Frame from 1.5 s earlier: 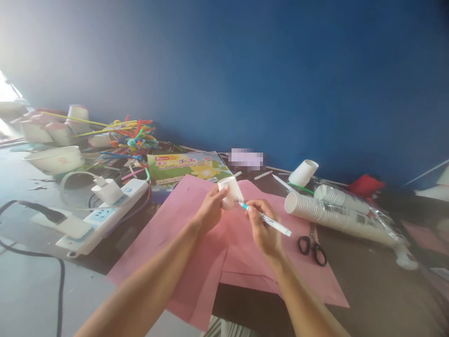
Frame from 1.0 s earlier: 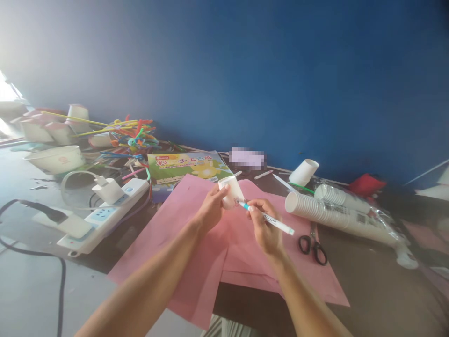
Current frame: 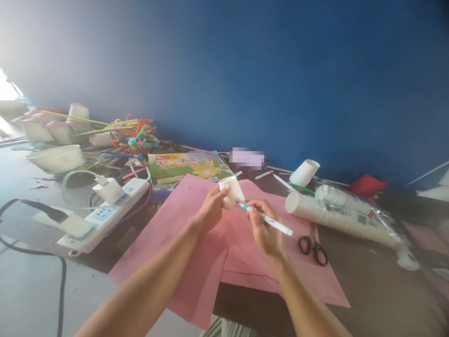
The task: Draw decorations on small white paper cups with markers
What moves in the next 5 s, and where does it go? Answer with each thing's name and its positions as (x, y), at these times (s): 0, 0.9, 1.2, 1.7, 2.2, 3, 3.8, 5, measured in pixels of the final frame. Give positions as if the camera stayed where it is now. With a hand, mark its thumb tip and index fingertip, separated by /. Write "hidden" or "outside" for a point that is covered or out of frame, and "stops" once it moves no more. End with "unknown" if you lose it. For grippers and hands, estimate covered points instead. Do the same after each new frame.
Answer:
white marker with teal band: (268, 219) (278, 217) (270, 220) stops
right hand: (251, 207)/(248, 208) (262, 204)/(257, 206) (255, 206)/(251, 207) stops

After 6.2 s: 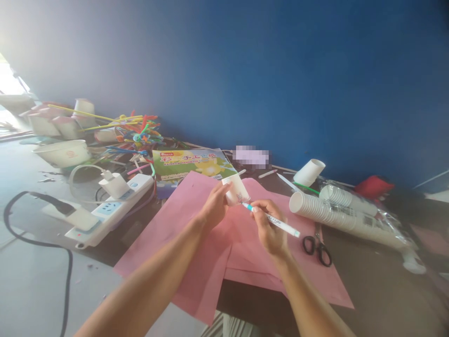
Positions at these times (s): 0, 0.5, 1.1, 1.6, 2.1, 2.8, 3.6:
right hand: (256, 207)/(252, 208) (254, 208)/(250, 208) (256, 207)/(252, 208) (264, 200)/(261, 194) (262, 204)/(257, 201) (256, 208)/(252, 207) (258, 207)/(252, 208)

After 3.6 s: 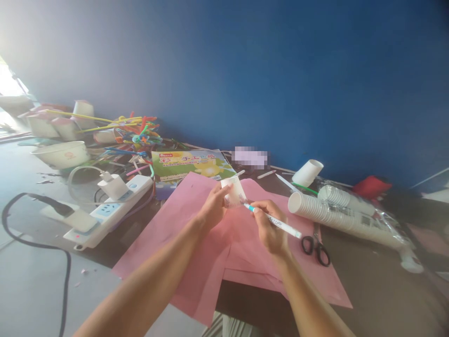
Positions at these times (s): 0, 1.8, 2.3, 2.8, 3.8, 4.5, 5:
white marker with teal band: (274, 221) (272, 219) (273, 219) (281, 216) (267, 214) (281, 215) (275, 216)
right hand: (256, 208)/(251, 209) (256, 207)/(251, 206) (256, 207)/(251, 208) (264, 204)/(258, 205) (254, 204)/(253, 192) (263, 203)/(255, 203) (255, 205)/(253, 206)

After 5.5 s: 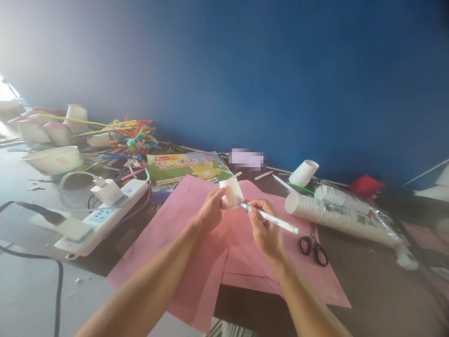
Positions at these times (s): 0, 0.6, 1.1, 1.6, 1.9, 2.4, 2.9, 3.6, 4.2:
white marker with teal band: (271, 219) (272, 218) (275, 216) (273, 217) (275, 216) (280, 216) (276, 213) (282, 216) (280, 217)
right hand: (251, 208)/(249, 208) (253, 208)/(250, 210) (256, 205)/(253, 208) (254, 206)/(251, 208) (256, 205)/(253, 208) (262, 201)/(258, 201) (263, 199)/(259, 190) (268, 201)/(260, 194) (267, 198)/(264, 193)

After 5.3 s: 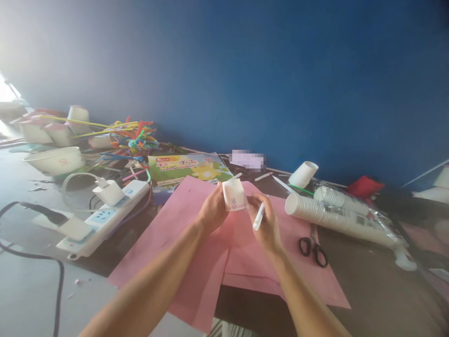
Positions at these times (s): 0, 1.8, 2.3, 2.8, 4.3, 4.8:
small white paper cup: (234, 195) (233, 193) (233, 193) hidden (198, 159) (214, 174)
white marker with teal band: (259, 216) (261, 217) (264, 216) (237, 230) (243, 221) (243, 222)
pink paper sheet: (180, 250) (180, 250) (180, 250) (180, 250) (211, 224) (210, 224)
right hand: (247, 204)/(251, 197) (248, 209)/(251, 198) (252, 207)/(254, 197) (230, 233)/(223, 212) (239, 223)/(233, 206) (239, 223)/(233, 205)

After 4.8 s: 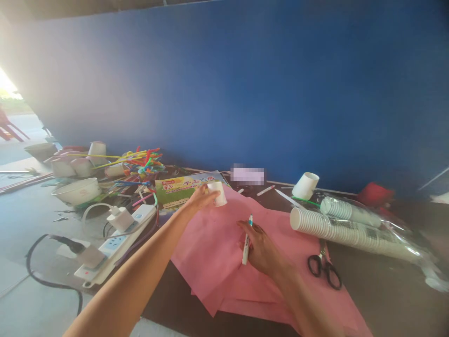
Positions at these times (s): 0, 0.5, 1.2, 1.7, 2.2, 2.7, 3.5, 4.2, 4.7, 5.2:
small white paper cup: (217, 194) (218, 196) (218, 188) (230, 210) (229, 212) (229, 216) stops
white marker with teal band: (247, 242) (249, 239) (254, 233) (266, 230) (257, 238) (282, 233) (276, 232) (273, 234) (272, 234) (278, 233)
left hand: (217, 193)/(212, 187) (214, 193)/(211, 184) (220, 191)/(220, 182) (226, 210)/(230, 201) (226, 210)/(233, 207) (229, 214)/(233, 209) stops
right hand: (244, 242)/(236, 224) (246, 240)/(239, 222) (247, 231)/(245, 215) (255, 223)/(257, 207) (247, 233)/(247, 215) (273, 222)/(268, 204) (257, 223)/(254, 224) (254, 226)/(251, 230) (254, 226)/(249, 229) (258, 223)/(254, 226)

